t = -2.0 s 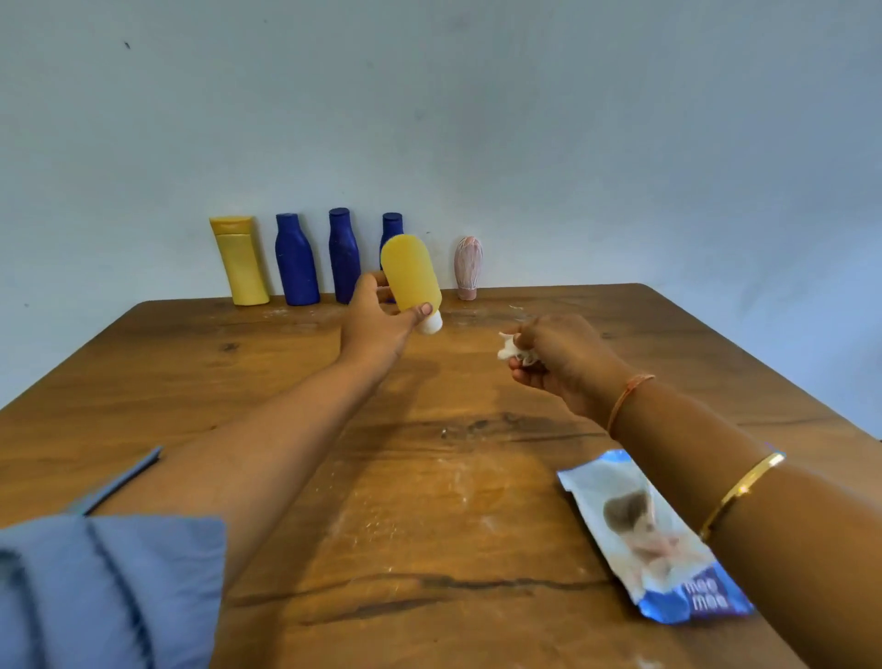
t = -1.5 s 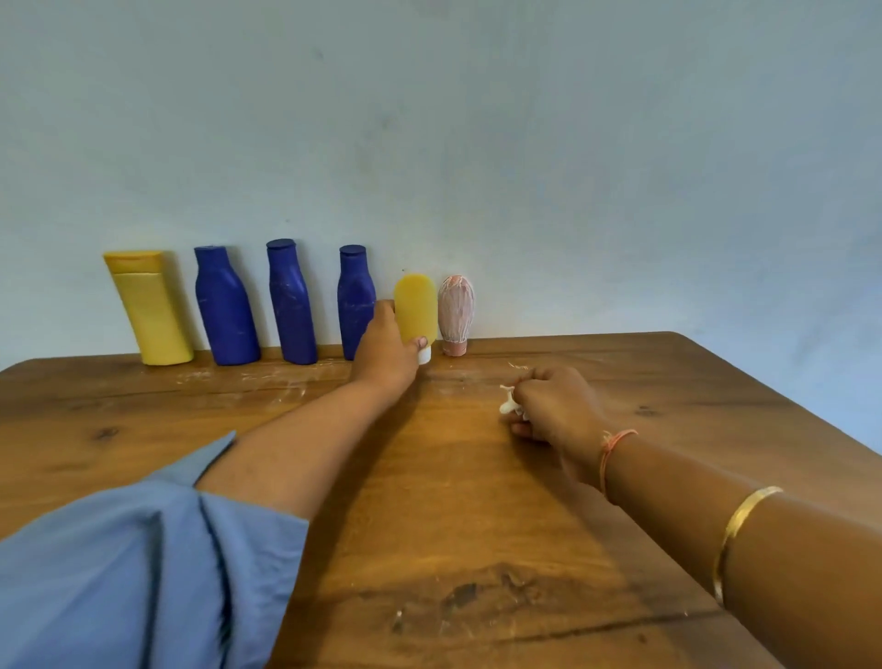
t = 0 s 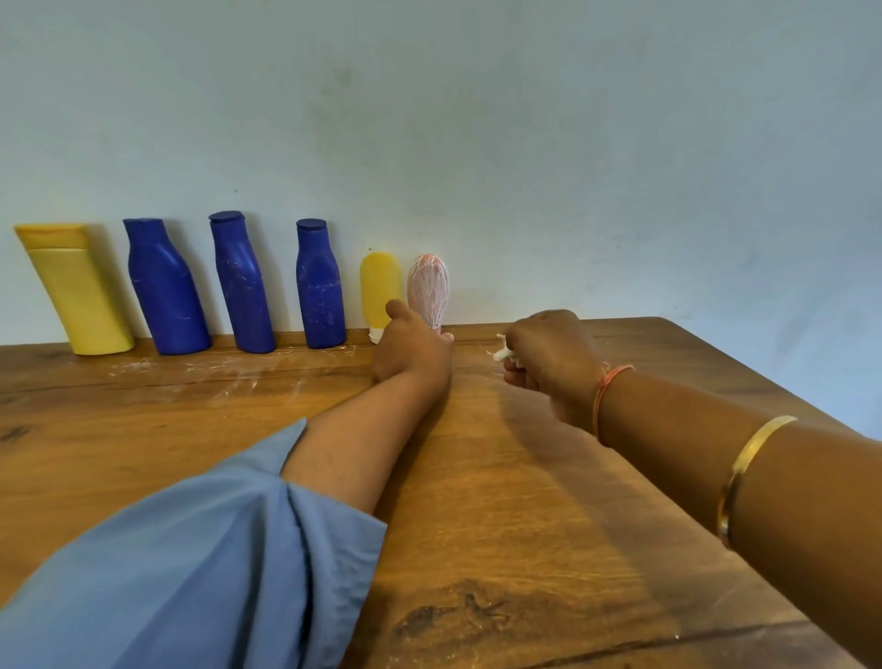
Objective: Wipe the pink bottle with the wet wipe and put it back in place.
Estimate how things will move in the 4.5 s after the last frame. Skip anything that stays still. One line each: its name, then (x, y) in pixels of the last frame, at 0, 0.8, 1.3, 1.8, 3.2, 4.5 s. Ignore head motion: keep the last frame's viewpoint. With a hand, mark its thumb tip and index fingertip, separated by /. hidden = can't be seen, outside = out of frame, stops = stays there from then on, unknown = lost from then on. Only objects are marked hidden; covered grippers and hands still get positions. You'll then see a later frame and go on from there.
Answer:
pink bottle: (429, 294) (422, 368) hidden hidden hidden hidden
white wet wipe: (502, 350) (535, 321) outside hidden outside hidden
left hand: (443, 327)/(399, 311) (419, 369)/(378, 342) outside outside outside outside
right hand: (510, 342)/(501, 345) (567, 323)/(547, 324) outside/(281, 600) outside outside outside

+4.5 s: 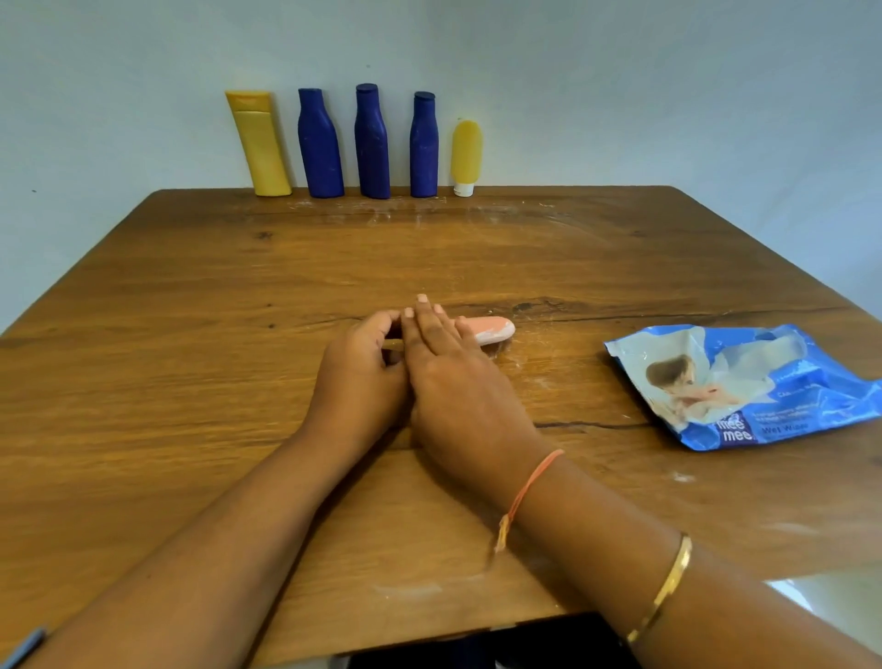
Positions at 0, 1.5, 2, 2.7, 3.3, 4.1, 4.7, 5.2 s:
pink bottle: (471, 331) (452, 328) (453, 331) (452, 331) (445, 333) (453, 329) (441, 333) (470, 323)
white wet wipe: hidden (467, 297) (485, 309) (470, 297) (453, 304) (475, 299) (449, 300) (447, 313)
left hand: (419, 341)/(428, 312) (430, 342)/(423, 315) (420, 324)/(419, 296) (436, 346)/(428, 307) (439, 361)/(428, 314) (439, 353)/(430, 305) (433, 346)/(427, 312) (424, 335)/(424, 314)
right hand: (416, 368)/(403, 293) (477, 337)/(465, 271) (490, 330)/(491, 275) (484, 337)/(471, 274) (475, 345)/(459, 278) (494, 346)/(480, 281) (467, 345)/(451, 284) (430, 359)/(416, 291)

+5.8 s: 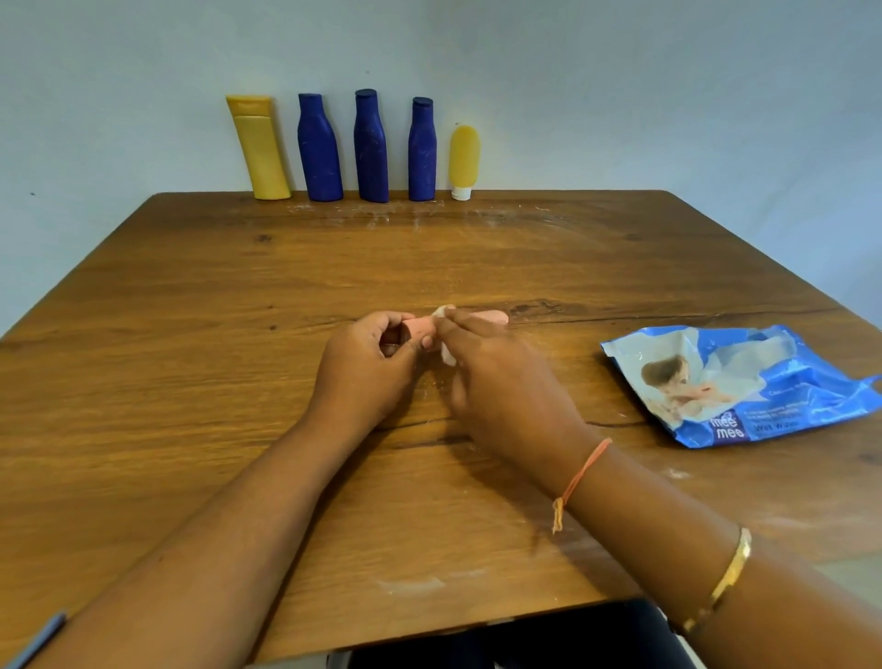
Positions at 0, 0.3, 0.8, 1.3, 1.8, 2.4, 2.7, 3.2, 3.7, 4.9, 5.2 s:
pink bottle: (455, 324) (445, 331) (437, 331) (445, 327) (438, 328) (462, 313) (447, 326) (445, 325) (467, 321) (461, 328) (444, 333)
white wet wipe: (445, 331) (473, 336) (454, 314) (480, 304) (443, 302) (424, 302) (482, 295) (455, 301) (423, 309) (436, 313) (472, 314)
right hand: (452, 358)/(429, 299) (484, 301)/(459, 281) (461, 334)/(450, 279) (495, 320)/(474, 277) (457, 315)/(439, 266) (429, 345)/(409, 281) (489, 319)/(477, 281) (477, 327)/(465, 274) (430, 352)/(408, 286) (438, 363)/(427, 293) (482, 322)/(476, 279)

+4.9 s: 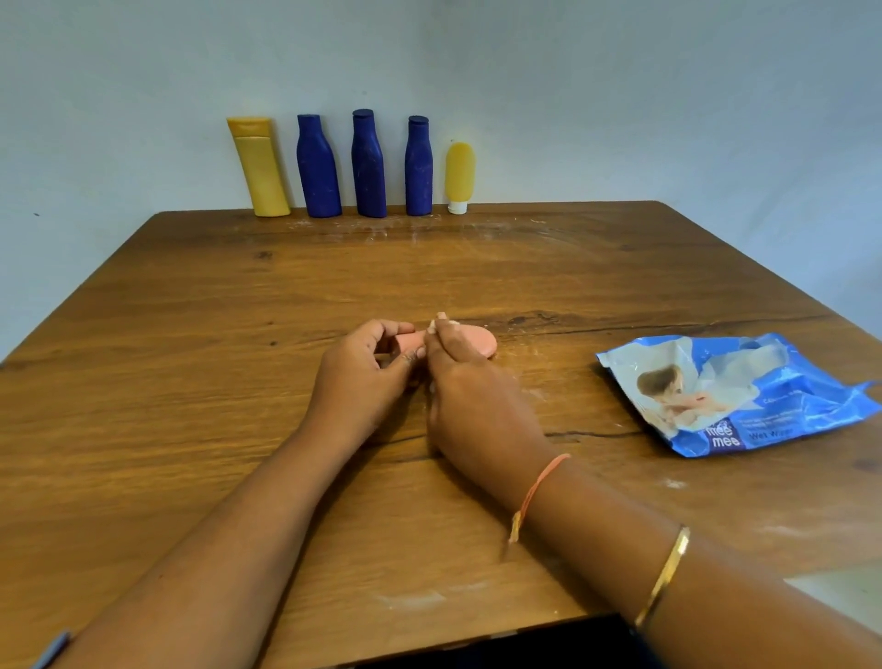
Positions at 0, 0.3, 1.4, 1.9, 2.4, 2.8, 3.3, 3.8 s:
pink bottle: (458, 341) (441, 346) (441, 311) (452, 317) (454, 315) (438, 312) (400, 292) (416, 289)
white wet wipe: (433, 327) (469, 327) (480, 319) (493, 328) (494, 314) (450, 298) (445, 320) (470, 303)
left hand: (423, 347)/(419, 327) (418, 345)/(420, 325) (459, 341)/(439, 301) (466, 332)/(449, 298) (470, 334)/(450, 298) (483, 339)/(486, 317) (433, 306)/(438, 300) (442, 301)/(439, 288)
right hand: (435, 375)/(424, 307) (478, 335)/(472, 293) (475, 304)/(455, 286) (496, 308)/(472, 283) (498, 302)/(477, 280) (469, 287)/(445, 258) (459, 356)/(427, 306) (472, 321)/(453, 276)

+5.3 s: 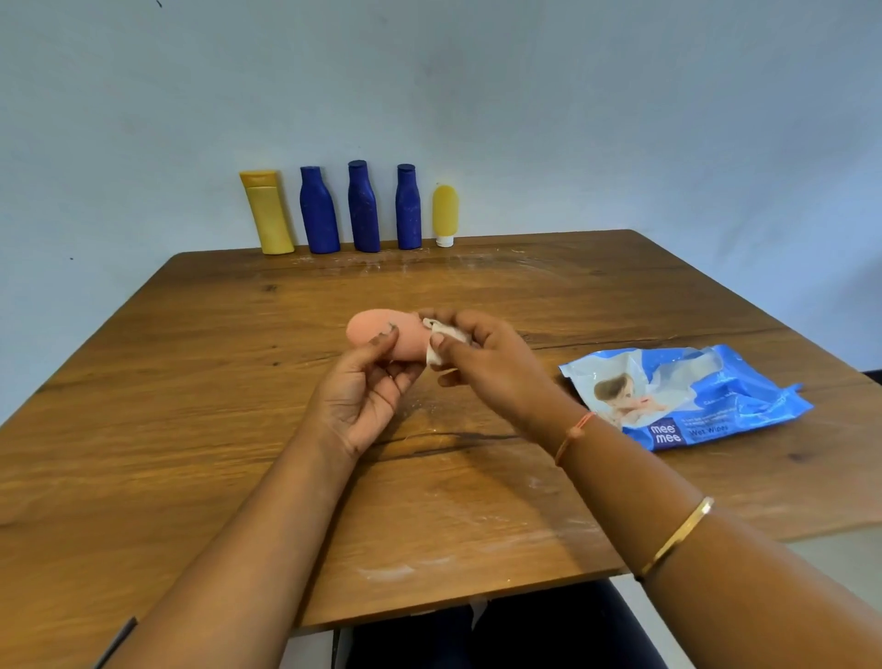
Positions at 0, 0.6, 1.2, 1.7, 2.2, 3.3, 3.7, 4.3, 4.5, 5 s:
pink bottle: (393, 335) (410, 347) (423, 342) (416, 339) (403, 338) (400, 353) (410, 341) (436, 288) (457, 248) (507, 195)
white wet wipe: (444, 339) (455, 336) (490, 308) (445, 312) (418, 306) (404, 324) (420, 302) (511, 301) (513, 272) (515, 226)
left hand: (398, 330)/(402, 318) (399, 335)/(394, 323) (449, 370)/(435, 343) (432, 359)/(421, 328) (423, 356)/(415, 334) (415, 353)/(414, 357) (426, 354)/(412, 327) (433, 305)/(397, 254) (461, 240)/(429, 202) (476, 188)/(468, 171)
right hand: (432, 331)/(416, 309) (443, 325)/(432, 324) (485, 307)/(493, 261) (457, 336)/(437, 284) (438, 359)/(415, 308) (424, 330)/(398, 285) (435, 305)/(412, 275) (496, 271)/(491, 267) (479, 262)/(486, 226) (500, 203)/(505, 194)

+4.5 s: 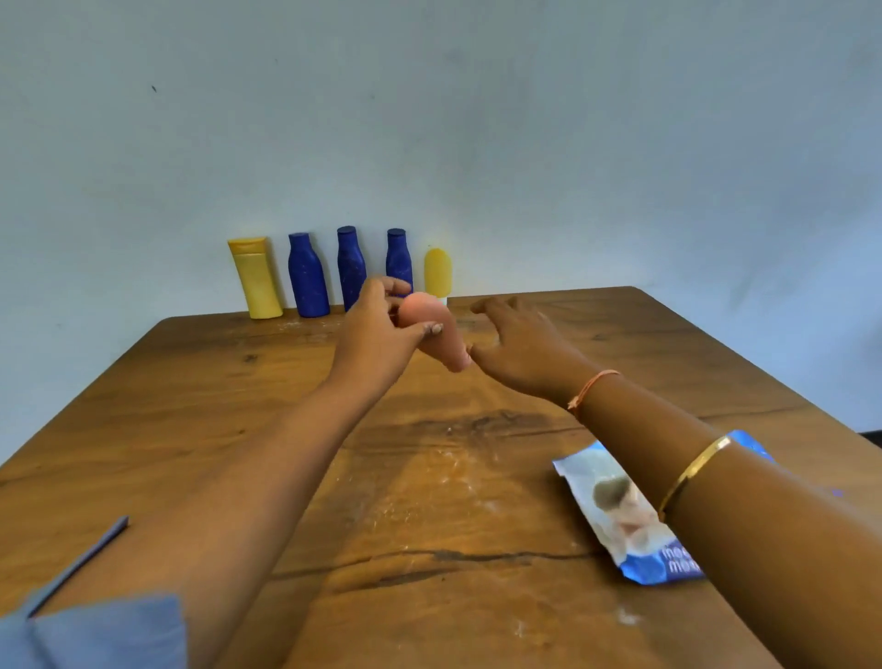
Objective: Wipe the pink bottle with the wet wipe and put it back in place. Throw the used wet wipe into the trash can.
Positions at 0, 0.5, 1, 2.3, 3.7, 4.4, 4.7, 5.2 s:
pink bottle: (436, 331) (498, 261) (473, 273) (469, 275) (469, 275) (469, 275) hidden hidden
white wet wipe: (501, 351) (508, 292) (484, 293) (506, 310) (300, 392) outside outside outside
left hand: (441, 321)/(407, 281) (464, 256)/(457, 238) (440, 308)/(439, 301) (420, 324)/(412, 309) (275, 410)/(267, 389) outside outside outside
right hand: (462, 344)/(471, 301) (491, 270)/(496, 259) (469, 278)/(471, 278) (513, 306)/(507, 311) (314, 408)/(302, 379) outside outside outside

